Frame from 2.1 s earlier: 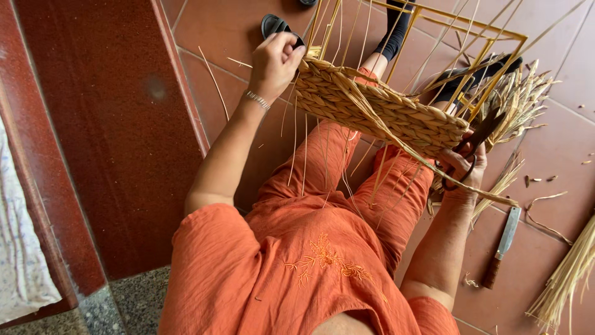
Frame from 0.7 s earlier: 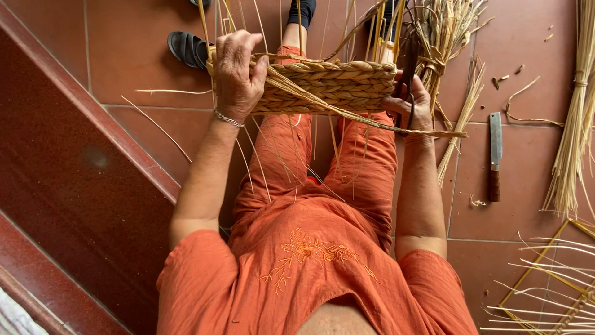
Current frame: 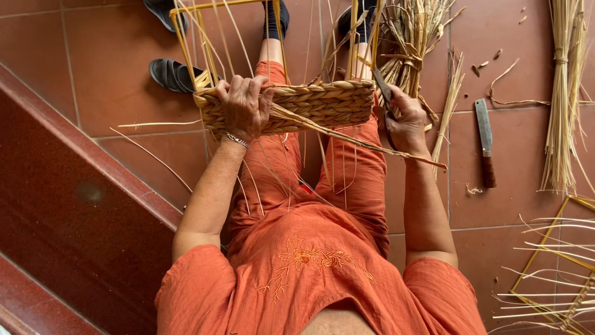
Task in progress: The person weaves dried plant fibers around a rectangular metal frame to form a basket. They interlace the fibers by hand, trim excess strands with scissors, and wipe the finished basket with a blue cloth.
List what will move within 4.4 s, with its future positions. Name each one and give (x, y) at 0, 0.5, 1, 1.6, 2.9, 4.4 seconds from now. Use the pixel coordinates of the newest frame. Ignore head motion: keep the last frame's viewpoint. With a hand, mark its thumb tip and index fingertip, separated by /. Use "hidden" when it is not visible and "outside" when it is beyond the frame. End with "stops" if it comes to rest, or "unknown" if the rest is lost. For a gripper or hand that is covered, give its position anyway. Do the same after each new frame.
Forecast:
partly woven basket on yellow metal frame: (290, 98) (291, 98) (289, 98) (282, 95) (283, 78) (472, 268)
black scissors: (388, 98) (367, 93) (367, 99) (432, 113) (388, 84) outside
left hand: (275, 87)/(265, 80) (274, 89)/(264, 94) (275, 89)/(264, 92) (260, 87)/(252, 91) (188, 87)/(209, 83) (393, 128)/(398, 119)
right hand: (376, 108)/(385, 84) (354, 80)/(353, 89) (368, 95)/(357, 104) (440, 98)/(432, 93) (368, 89)/(372, 79) (456, 331)/outside

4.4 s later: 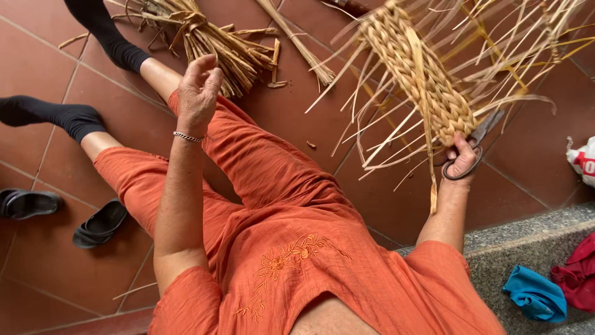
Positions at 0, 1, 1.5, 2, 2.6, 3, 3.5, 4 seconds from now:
partly woven basket on yellow metal frame: (420, 74) (420, 61) (430, 74) stops
black scissors: (472, 144) (426, 91) (391, 84) (319, 55) (294, 74) (387, 68) (410, 72) (386, 38)
small bundle of thin pale strands: (297, 42) (297, 42) (297, 42) (273, 9) (276, 30) (367, 1) (409, 32) (409, 17)
left hand: (218, 70)/(216, 58) (175, 122)/(180, 116) (150, 132)/(154, 128) (158, 139)/(162, 134) (158, 139)/(162, 135) (143, 137)/(148, 133) (140, 136)/(146, 133) (148, 132)/(152, 127)
right hand: (457, 133)/(466, 134) (412, 108)/(428, 90) (378, 79)/(387, 68) (309, 56)/(312, 34) (288, 77)/(293, 64) (391, 77)/(396, 67) (396, 66)/(408, 62) (376, 45)/(387, 28)

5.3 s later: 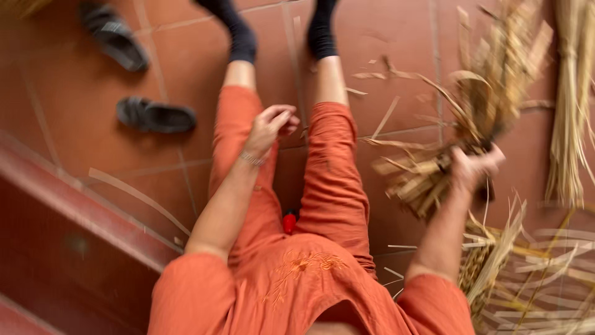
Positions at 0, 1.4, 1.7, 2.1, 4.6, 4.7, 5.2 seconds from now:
black scissors: (485, 163) (248, 53) (194, 84) (227, 101) (386, 310) (415, 332) (318, 236)
thick tied bundle of dried fibers: (470, 126) hidden hidden (441, 189) stops
blue cloth: outside outside outside hidden outside outside (343, 195)
left hand: (286, 112)/(293, 110) (50, 113)/(55, 103) (110, 78)/(120, 71) (186, 111)/(189, 105) (339, 170)/(349, 144) (360, 204)/(374, 169) (281, 163)/(282, 142)
right hand: (457, 142)/(497, 136) (275, 27)/(272, 10) (227, 42)/(226, 36) (259, 82)/(257, 63) outside outside (302, 260)/(308, 258)

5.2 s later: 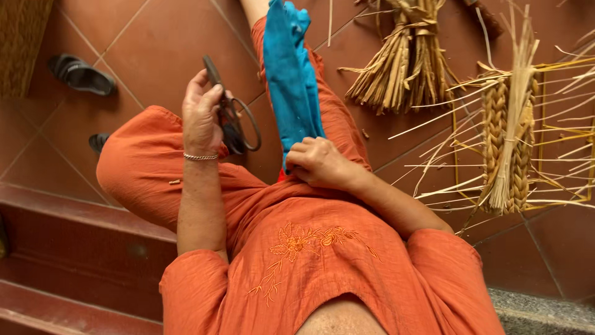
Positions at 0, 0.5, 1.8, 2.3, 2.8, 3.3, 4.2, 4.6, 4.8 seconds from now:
black scissors: (229, 107) (317, 96) (519, 129) stops
blue cloth: (292, 84) (296, 107) (292, 65) (307, 83) (301, 72) (310, 58) (326, 44) (325, 60) (322, 69)
left hand: (217, 85)/(212, 67) (291, 98)/(281, 61) (263, 38)/(263, 14) (308, 76)/(270, 58) (271, 66)/(260, 48) (299, 119)/(272, 90) (327, 127)/(317, 98) (300, 114)/(287, 98) (301, 124)/(291, 116)
right hand: (290, 169)/(292, 165) (334, 120)/(326, 108) (332, 45)/(336, 27) (285, 11)/(290, 1) (280, 10)/outside outside outside outside outside

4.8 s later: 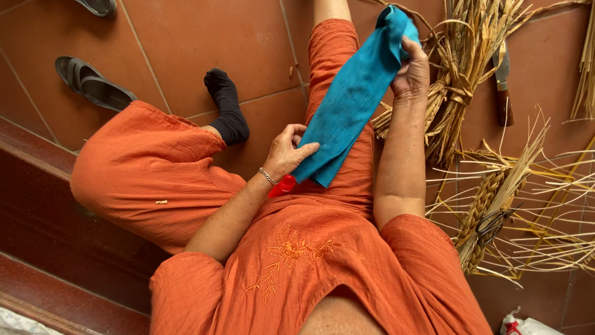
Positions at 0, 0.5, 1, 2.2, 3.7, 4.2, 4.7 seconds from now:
blue cloth: (353, 100) (349, 96) (325, 124) (153, 26) hidden hidden outside
left hand: (317, 146)/(307, 131) (313, 138)/(310, 133) (293, 111)/(310, 126) (133, 40)/(122, 19) unknown
right hand: (403, 32)/(400, 27) (392, 39)/(401, 22) (343, 130)/(326, 125) (180, 34)/outside unknown

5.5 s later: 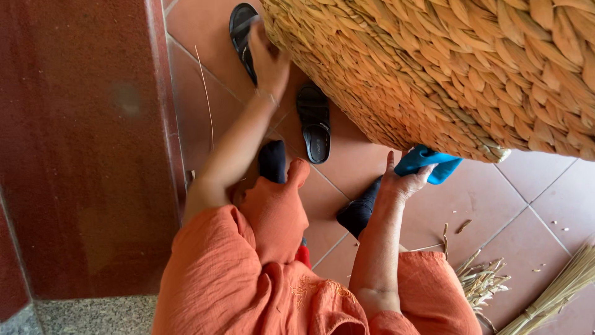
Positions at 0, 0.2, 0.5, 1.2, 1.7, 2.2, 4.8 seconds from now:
stack of woven rectangular baskets: (446, 74) (431, 73) (419, 68) (421, 48) (426, 33) (440, 33) outside
black sandal: (245, 39) (252, 49) (252, 49) (228, 27) (223, 29) hidden outside
black sandal: (314, 121) (314, 121) (295, 111) (255, 72) (249, 68) outside outside
left hand: (288, 46)/(253, 14) (318, 130)/(309, 97) (296, 104)/(298, 97) (249, 72)/(238, 29) (231, 50)/(224, 45) outside unknown
right hand: (439, 162)/(433, 145) (441, 165)/(432, 147) (439, 163)/(429, 146) (440, 161)/(433, 145) (440, 160)/(433, 143) (441, 156)/(432, 140) outside

